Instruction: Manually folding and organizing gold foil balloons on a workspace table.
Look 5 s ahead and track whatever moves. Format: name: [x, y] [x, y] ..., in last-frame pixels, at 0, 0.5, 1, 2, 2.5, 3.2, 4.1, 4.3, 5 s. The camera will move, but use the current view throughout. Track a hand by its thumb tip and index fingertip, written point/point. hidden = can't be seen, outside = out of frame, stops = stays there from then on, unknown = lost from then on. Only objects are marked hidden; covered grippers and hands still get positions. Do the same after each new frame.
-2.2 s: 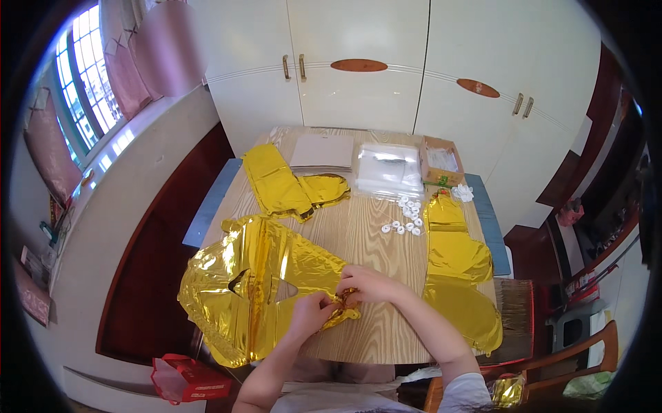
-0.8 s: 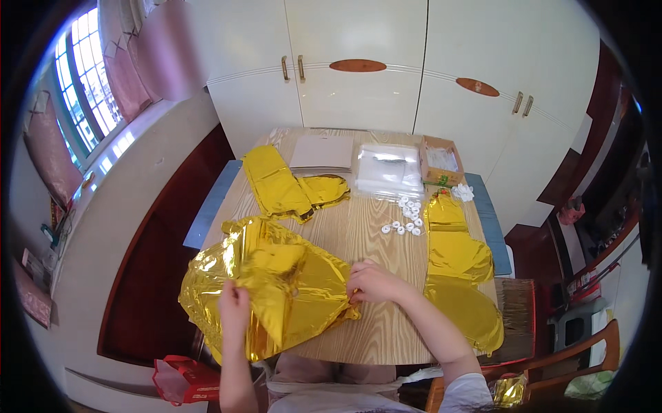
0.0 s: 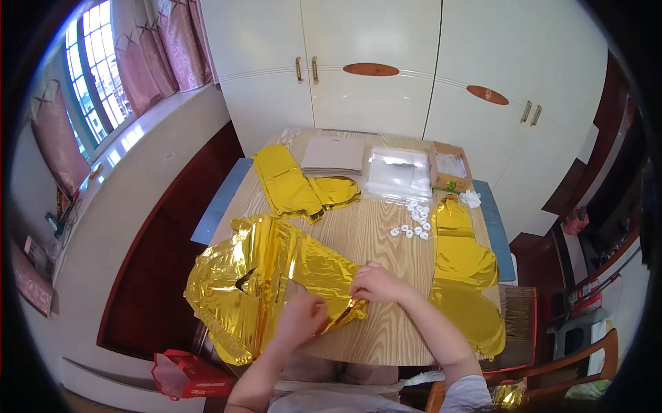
left hand: [323, 308]/[320, 302] [343, 309]/[338, 305] [342, 307]/[331, 307] [254, 301]/[244, 290] [331, 305]/[328, 303] [218, 288]/[216, 289] [339, 311]/[334, 312] [336, 311]/[332, 310] [333, 306]/[331, 307]

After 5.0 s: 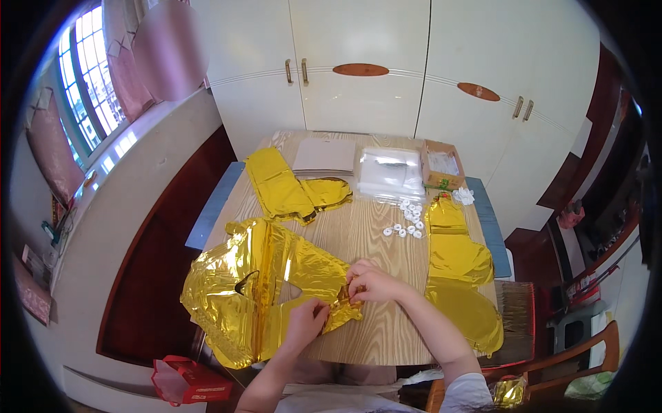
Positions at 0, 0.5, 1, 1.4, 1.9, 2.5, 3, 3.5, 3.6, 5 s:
left hand: [328, 308]/[326, 309] [332, 311]/[326, 309] [333, 308]/[328, 305] [325, 306]/[322, 308] [260, 287]/[256, 290] [267, 295]/[253, 279] [342, 298]/[332, 279] [288, 290]/[291, 286] [264, 290]/[266, 287] [245, 301]/[244, 302]
right hand: [355, 302]/[354, 296] [349, 292]/[347, 283] [352, 293]/[348, 289] [356, 292]/[356, 290] [357, 293]/[357, 293] [353, 292]/[349, 290] [353, 301]/[342, 282] [354, 306]/[353, 294] [355, 307]/[353, 293] [351, 309]/[349, 305]

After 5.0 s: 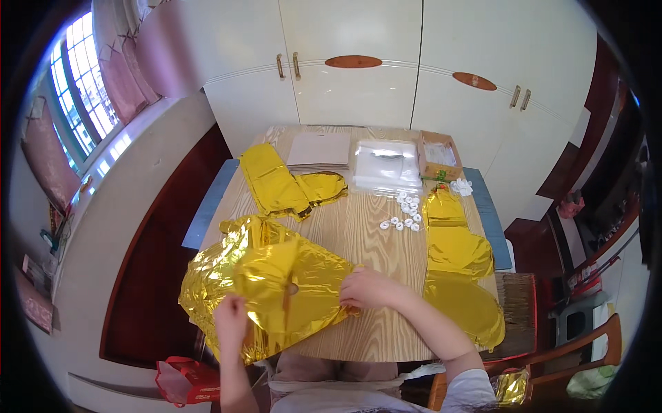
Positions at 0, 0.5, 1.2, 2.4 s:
left hand: [241, 300]/[240, 302] [250, 309]/[240, 300] [329, 315]/[325, 313] [315, 307]/[319, 299]

